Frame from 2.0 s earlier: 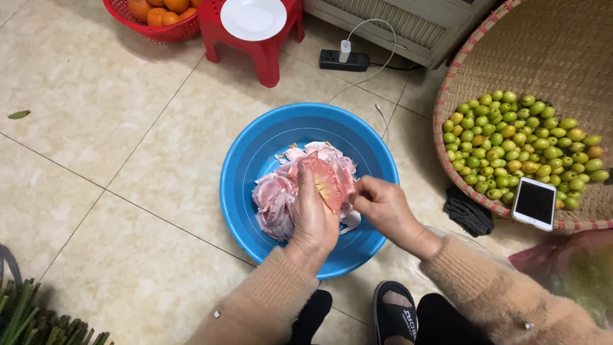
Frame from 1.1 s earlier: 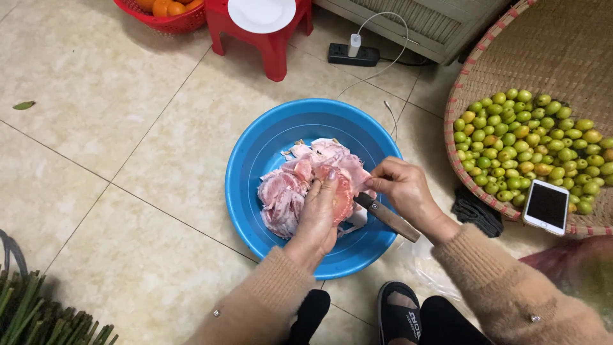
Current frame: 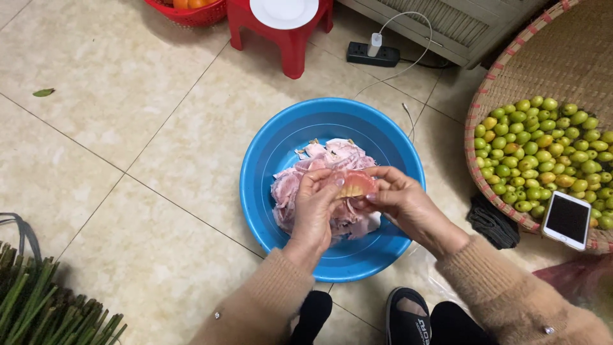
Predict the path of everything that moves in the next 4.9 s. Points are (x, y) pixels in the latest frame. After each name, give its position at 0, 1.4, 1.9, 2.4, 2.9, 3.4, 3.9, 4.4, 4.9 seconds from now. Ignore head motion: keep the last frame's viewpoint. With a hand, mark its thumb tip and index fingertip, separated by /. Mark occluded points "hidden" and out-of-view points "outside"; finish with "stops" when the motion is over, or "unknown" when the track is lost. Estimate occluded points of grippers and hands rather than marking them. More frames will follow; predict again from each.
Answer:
pink pomelo segment: (355, 185) (368, 200) (364, 199) (365, 200) (360, 200) (348, 197) (350, 201) (358, 207) (361, 208)
knife with wooden handle: hidden (395, 215) (399, 218) (399, 220) (402, 222) (365, 187) (399, 223) (395, 216) (400, 217)
left hand: (343, 180)/(328, 169) (358, 189)/(368, 179) (356, 188)/(361, 177) (368, 190)/(374, 179) (348, 183)/(356, 176) (345, 181)/(345, 170) (353, 181)/(357, 177) (366, 186)/(366, 198) (367, 190)/(368, 188)
right hand: (369, 198)/(365, 171) (383, 183)/(382, 181) (377, 190)/(377, 185) (378, 196)/(378, 193) (378, 195)/(376, 193) (352, 216)/(359, 218) (372, 204)/(376, 206) (386, 182)/(388, 183) (381, 200)/(367, 172)

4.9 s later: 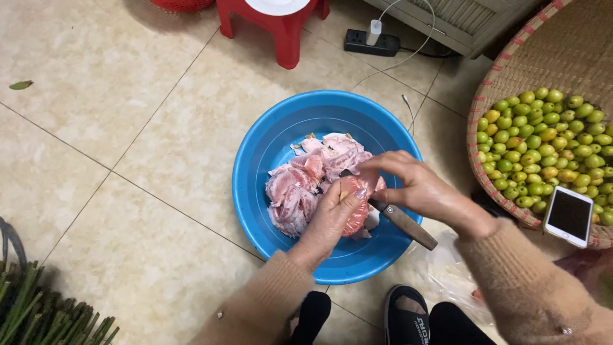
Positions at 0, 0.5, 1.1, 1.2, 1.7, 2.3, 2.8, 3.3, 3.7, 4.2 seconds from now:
pink pomelo segment: (355, 205) (346, 201) (323, 180) (332, 185) (356, 197) (345, 198) stops
knife with wooden handle: (395, 215) (396, 219) (353, 182) (351, 179) (391, 215) (394, 217) hidden hidden hidden hidden
left hand: (362, 187)/(363, 185) (336, 175)/(347, 169) (306, 161)/(318, 149) (327, 170)/(325, 151) (348, 182)/(347, 167) (342, 181)/(346, 170) (330, 177)/(331, 166) (334, 178)/(339, 168) (332, 177)/(337, 167) (332, 177)/(334, 166)
right hand: (376, 197)/(362, 168) (367, 191)/(368, 189) (353, 209)/(352, 199) (350, 199)/(349, 187) (358, 190)/(360, 185) (356, 203)/(356, 196) (348, 205)/(350, 199) (351, 202)/(352, 200) (353, 192)/(352, 195) (353, 192)/(352, 193)

